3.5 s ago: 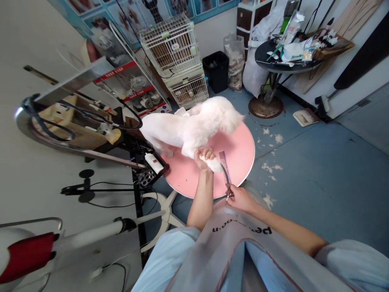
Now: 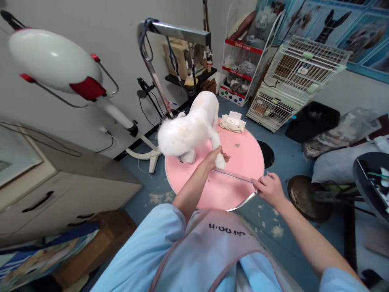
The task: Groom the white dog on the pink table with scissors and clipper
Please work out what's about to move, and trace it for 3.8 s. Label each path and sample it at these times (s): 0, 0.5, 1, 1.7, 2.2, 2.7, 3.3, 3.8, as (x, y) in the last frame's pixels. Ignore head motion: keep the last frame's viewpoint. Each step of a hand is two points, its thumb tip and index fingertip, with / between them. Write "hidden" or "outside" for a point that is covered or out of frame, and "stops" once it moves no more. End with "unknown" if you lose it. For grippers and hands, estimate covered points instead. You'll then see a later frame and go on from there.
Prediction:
white dog: (191, 130) (184, 132) (179, 133) (178, 133) (179, 133) (178, 132) (182, 134) (185, 135)
curved metal scissors: (247, 200) (253, 185) (227, 197) (225, 201) (227, 176) (229, 170) (207, 191) (219, 174)
purple grooming comb: (236, 176) (241, 153) (233, 158) (237, 176) (214, 182) stops
left hand: (222, 146)/(221, 153) (219, 141)/(218, 149) (219, 135)/(220, 144) (215, 135)/(216, 143) (214, 135)/(215, 144) (214, 134)/(216, 143) (204, 160)/(201, 162) (196, 166)/(193, 169)
right hand: (257, 186)/(251, 184) (253, 170)/(250, 168) (225, 183)/(222, 182) (225, 191)/(222, 193) (225, 186)/(224, 179) (232, 181)/(231, 176) (212, 190)/(216, 193) (216, 181)/(217, 185)

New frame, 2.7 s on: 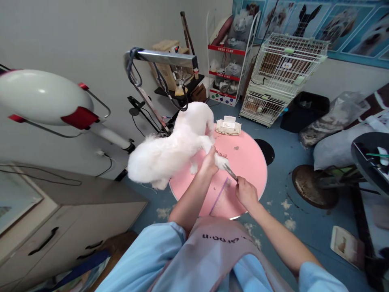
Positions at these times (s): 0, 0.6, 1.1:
curved metal scissors: (233, 174) (215, 198) (224, 178)
left hand: (213, 143)/(216, 151) (207, 169)/(204, 171) (200, 176)/(197, 180)
right hand: (239, 185)/(236, 180) (219, 197)/(224, 199) (222, 186)/(224, 190)

